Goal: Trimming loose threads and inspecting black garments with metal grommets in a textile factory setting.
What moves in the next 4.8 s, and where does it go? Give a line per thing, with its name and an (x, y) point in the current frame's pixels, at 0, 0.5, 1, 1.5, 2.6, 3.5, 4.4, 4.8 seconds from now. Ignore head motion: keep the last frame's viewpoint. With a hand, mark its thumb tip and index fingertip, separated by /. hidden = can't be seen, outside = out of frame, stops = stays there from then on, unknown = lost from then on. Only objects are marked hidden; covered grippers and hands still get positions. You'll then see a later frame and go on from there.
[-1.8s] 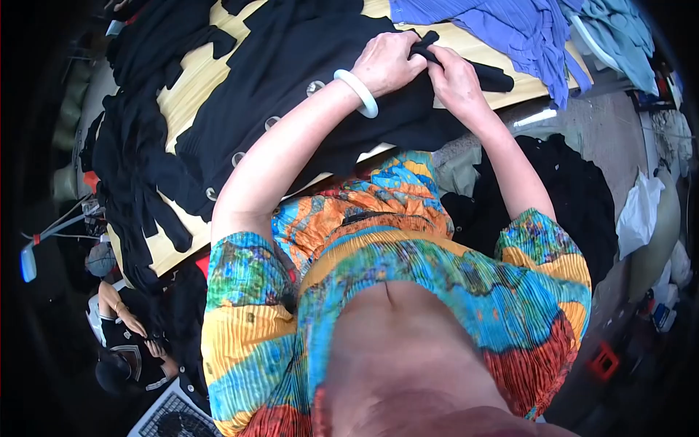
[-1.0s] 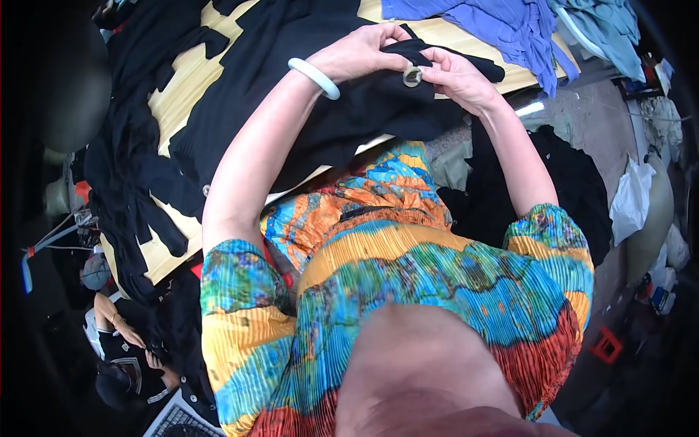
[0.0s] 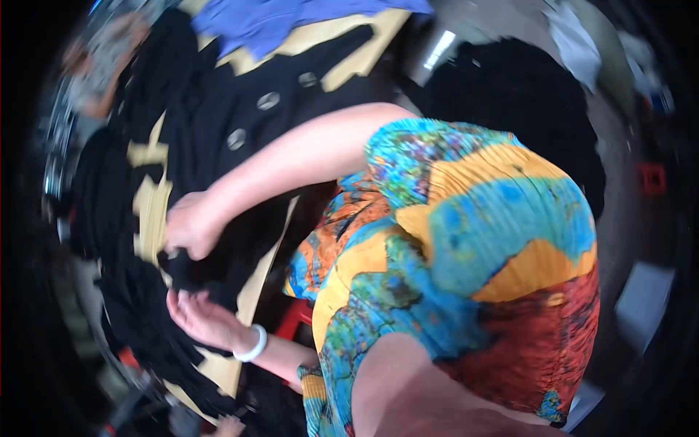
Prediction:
black cardigan with large round buttons: (246, 131) (461, 38) hidden hidden hidden hidden hidden hidden
black cardigan with large round buttons: hidden (261, 169) (261, 169) (261, 169) (242, 186) (235, 171) (250, 178) (254, 182)
left hand: (180, 298)/(171, 289) (186, 201)/(177, 198) (212, 196)/(202, 192) (206, 289)/(201, 290) (168, 263)/(171, 269) (176, 244)/(190, 246) (201, 237)/(210, 239) (221, 240)/(218, 240)
right hand: (195, 249)/(187, 249) (551, 55)/(554, 9) (633, 126)/(634, 125) (300, 104)/(283, 104) (223, 240)/(213, 238) (215, 284)/(205, 290) (212, 232)/(208, 226) (221, 232)/(221, 226)

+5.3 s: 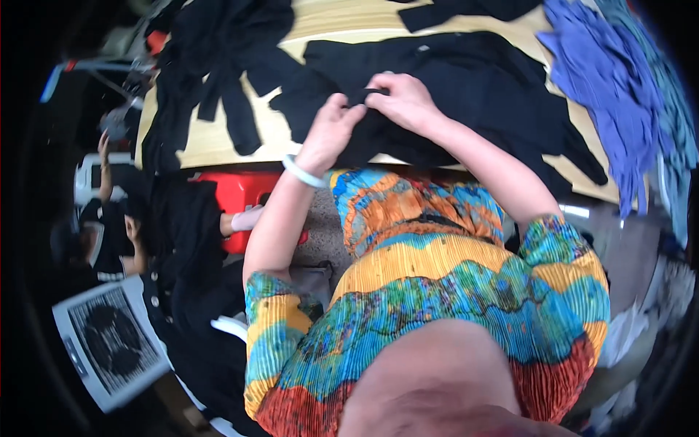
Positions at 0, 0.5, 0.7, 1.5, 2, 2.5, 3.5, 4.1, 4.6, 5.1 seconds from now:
black cardigan with large round buttons: (437, 96) (435, 113) (420, 114) (425, 111) (434, 105) (428, 97) (438, 114) (427, 113) (422, 108) (415, 106)
left hand: (363, 107)/(356, 108) (353, 111)/(350, 101) (353, 106)/(350, 95) (286, 84)/(291, 77) (281, 94)/(288, 85) (251, 96)/(260, 85) (389, 110)/(382, 98) (385, 102)/(379, 102) (397, 106)/(394, 99) (404, 107)/(404, 108)
right hand: (368, 99)/(371, 93) (370, 89)/(368, 77) (367, 87)/(362, 79) (491, 128)/(492, 109) (511, 55)/(513, 33) (595, 56)/(599, 46) (411, 143)/(409, 126) (415, 142)/(413, 132) (417, 138)/(412, 130) (422, 123)/(415, 106)

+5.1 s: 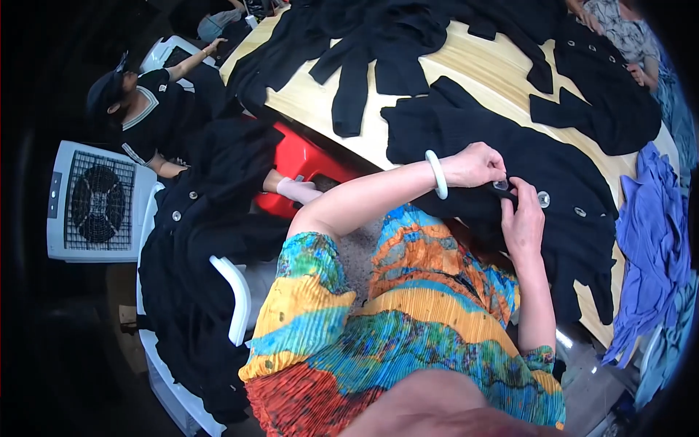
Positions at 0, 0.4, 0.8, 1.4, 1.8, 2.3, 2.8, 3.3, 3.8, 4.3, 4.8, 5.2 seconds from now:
black cardigan with large round buttons: (508, 180) (523, 176) (532, 188) (524, 188) (517, 193) (527, 198) (517, 192) (518, 179) (518, 179) (512, 177) (520, 178) (525, 179)
left hand: (502, 176)/(500, 177) (493, 187)/(505, 167) (493, 182)/(504, 169) (492, 176)/(505, 167) (491, 174)/(503, 165) (546, 184)/(535, 175) (542, 196)/(531, 189) (539, 205)/(534, 190) (536, 204)/(533, 189) (533, 201)/(531, 189) (521, 195)/(527, 189) (519, 192)/(526, 187)
right hand: (510, 199)/(514, 182) (503, 191)/(509, 182) (507, 193)/(509, 181) (509, 192)/(508, 180) (528, 218)/(535, 207) (547, 214)/(547, 205) (546, 213)/(550, 200) (547, 210)/(551, 196) (547, 208)/(550, 198) (544, 206)/(548, 197) (535, 207)/(541, 203) (534, 209)/(540, 202)

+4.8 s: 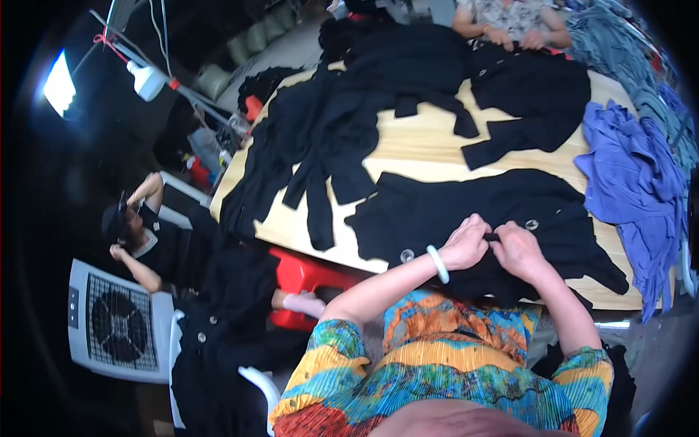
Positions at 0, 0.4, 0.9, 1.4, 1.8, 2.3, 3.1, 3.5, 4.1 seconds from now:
black cardigan with large round buttons: (475, 227) (480, 225) (480, 227) (479, 233) (491, 234) (498, 234) (492, 226) (484, 228) (481, 230)
left hand: (482, 241)/(487, 233) (480, 239)/(487, 231) (479, 237)/(488, 230) (483, 244)/(487, 236) (480, 237)/(480, 227) (536, 223)/(517, 216) (535, 214)/(530, 212) (532, 222)/(532, 217) (529, 241)/(533, 222)
right hand: (497, 245)/(502, 239) (498, 247)/(501, 238) (502, 244)/(503, 236) (502, 247)/(498, 240) (500, 244)/(501, 232) (544, 238)/(543, 232) stops

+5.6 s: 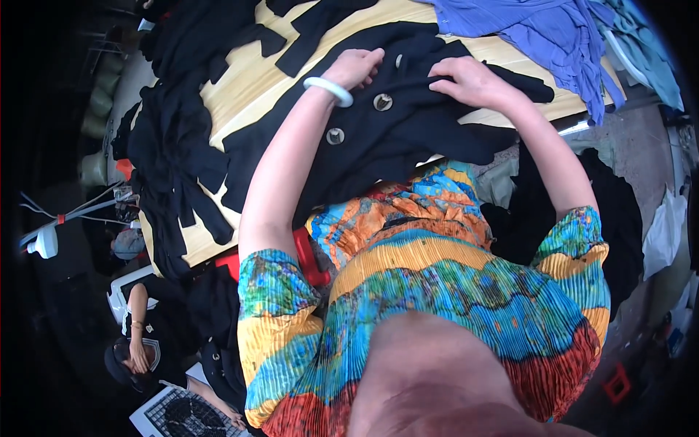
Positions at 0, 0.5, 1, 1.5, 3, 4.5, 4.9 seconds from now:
black cardigan with large round buttons: (366, 118) (387, 108) (381, 105) (373, 99) (371, 139) (364, 150) (351, 142)
left hand: (386, 54)/(380, 68) (404, 52)/(395, 47) (417, 80)/(401, 70) (432, 77)/(418, 65) (441, 58)/(426, 49) (469, 70)/(459, 61) (468, 76)/(462, 64)
right hand: (433, 85)/(433, 76) (436, 77)/(428, 69) (427, 90)/(425, 82) (435, 80)/(436, 72) (477, 95)/(478, 87) (475, 73)/(473, 63) (476, 75)/(478, 71)

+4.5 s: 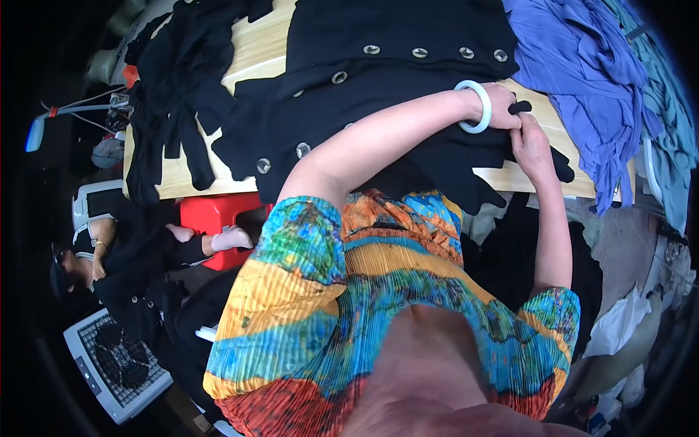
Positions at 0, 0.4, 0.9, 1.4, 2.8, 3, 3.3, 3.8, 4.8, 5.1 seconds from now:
black cardigan with large round buttons: (377, 147) (367, 135) (398, 144) (375, 153) (310, 200) (450, 92) (551, 215) (589, 428) hidden hidden
left hand: (511, 119)/(504, 104) (508, 123)/(507, 110) (506, 110)/(516, 93) (505, 130)/(510, 93) (308, 69)/(294, 54) (337, 66)/(332, 47) (342, 60)/(334, 45) (338, 63)/(332, 50) (334, 80)/(326, 60) (312, 94)/(306, 74)
right hand: (515, 123)/(517, 113) (515, 126)/(518, 123) (518, 128)/(512, 115) (517, 133)/(507, 120) (335, 201)/(321, 157) (543, 200)/(553, 185) (617, 355)/(624, 355) outside (614, 179)/(618, 184) (610, 174)/(607, 180)

